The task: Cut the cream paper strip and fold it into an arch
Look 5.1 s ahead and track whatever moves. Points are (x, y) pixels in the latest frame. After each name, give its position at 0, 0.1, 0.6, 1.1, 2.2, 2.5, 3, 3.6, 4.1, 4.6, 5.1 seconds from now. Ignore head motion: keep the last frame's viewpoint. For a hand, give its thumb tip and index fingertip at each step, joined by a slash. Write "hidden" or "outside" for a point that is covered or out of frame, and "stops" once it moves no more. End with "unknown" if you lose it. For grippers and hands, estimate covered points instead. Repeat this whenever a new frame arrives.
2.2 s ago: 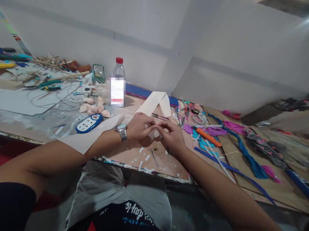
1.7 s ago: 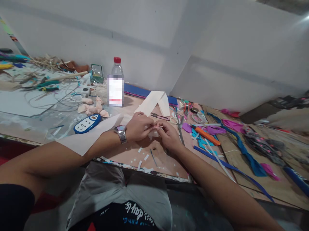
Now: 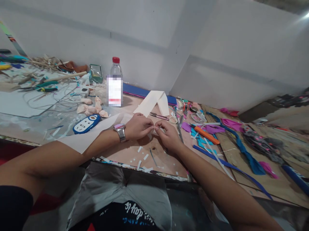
left hand: (154, 128)/(152, 129) (153, 127)/(153, 128) (154, 127)/(153, 129) (155, 128)/(151, 131) (146, 124)/(149, 126) (152, 127)/(152, 128) (153, 125)/(151, 129) (155, 126)/(153, 128) (156, 127)/(154, 128) stops

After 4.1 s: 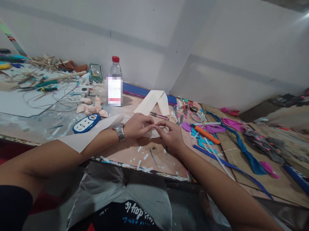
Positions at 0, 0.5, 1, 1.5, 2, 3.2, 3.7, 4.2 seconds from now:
left hand: (156, 126)/(154, 127) (158, 128)/(154, 129) (157, 128)/(154, 129) (155, 127)/(154, 128) (153, 127)/(152, 129) (155, 127)/(150, 131) (151, 121)/(148, 125) (146, 120)/(148, 122)

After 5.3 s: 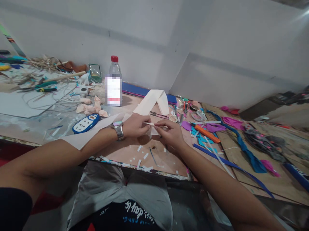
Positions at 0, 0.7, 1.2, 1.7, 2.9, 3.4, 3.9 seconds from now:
left hand: (150, 126)/(150, 126) (153, 125)/(151, 128) (153, 127)/(152, 129) (152, 126)/(150, 128) (153, 129)/(149, 130) (156, 129)/(151, 130) (153, 124)/(150, 126)

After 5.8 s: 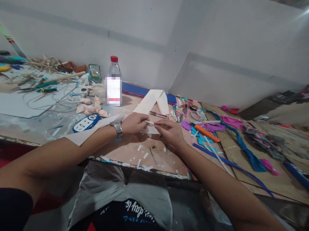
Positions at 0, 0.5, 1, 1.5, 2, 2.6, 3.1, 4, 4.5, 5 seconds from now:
left hand: (146, 122)/(148, 125) (150, 127)/(149, 127) (146, 123)/(148, 126) (152, 124)/(149, 127) (153, 125)/(151, 127) (153, 125)/(152, 128) (154, 125)/(152, 128) (153, 124)/(151, 126) (156, 125)/(153, 127) (157, 126)/(153, 128)

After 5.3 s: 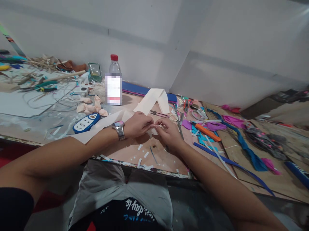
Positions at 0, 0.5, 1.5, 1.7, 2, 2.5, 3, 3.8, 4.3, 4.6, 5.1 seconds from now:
long cream paper strip: (111, 119) (111, 118) (112, 118) (111, 117) (112, 116) (111, 111) (112, 118) stops
left hand: (156, 126)/(151, 128) (155, 125)/(151, 128) (146, 124)/(148, 123) (143, 119)/(147, 118) (141, 113)/(143, 115) (137, 110)/(139, 112) (154, 128)/(152, 128) (147, 125)/(150, 128) (145, 122)/(147, 125) (142, 118)/(142, 122) (153, 125)/(148, 128)
right hand: (155, 125)/(155, 127) (155, 125)/(156, 128) (158, 122)/(158, 124) (160, 121)/(160, 123) (162, 119)/(162, 121) (162, 119)/(162, 121) (153, 126)/(153, 127) (155, 127)/(153, 127) (157, 125)/(155, 125) (158, 123)/(156, 122) (154, 126)/(154, 127)

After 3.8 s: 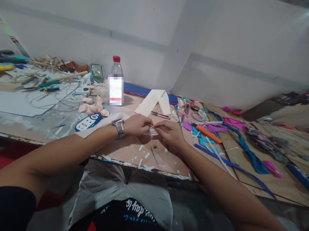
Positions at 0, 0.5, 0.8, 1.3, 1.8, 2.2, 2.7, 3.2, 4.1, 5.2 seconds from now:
long cream paper strip: (114, 118) (114, 117) (113, 116) (114, 117) (113, 113) (112, 112) (114, 117) (114, 113) (132, 113) (126, 111)
left hand: (148, 126)/(152, 129) (146, 123)/(148, 126) (143, 119)/(143, 123) (154, 126)/(150, 129) (144, 112)/(142, 115) (140, 110)/(141, 111) (154, 127)/(151, 128) (149, 117)/(143, 120) (106, 102)/(106, 105) (134, 128)/(130, 123)
right hand: (157, 128)/(154, 127) (158, 126)/(156, 126) (159, 124)/(158, 123) (155, 127)/(155, 127) (161, 122)/(161, 122) (162, 121)/(163, 121) (156, 127)/(156, 128) (162, 124)/(162, 125) (172, 116)/(173, 117) (160, 124)/(159, 125)

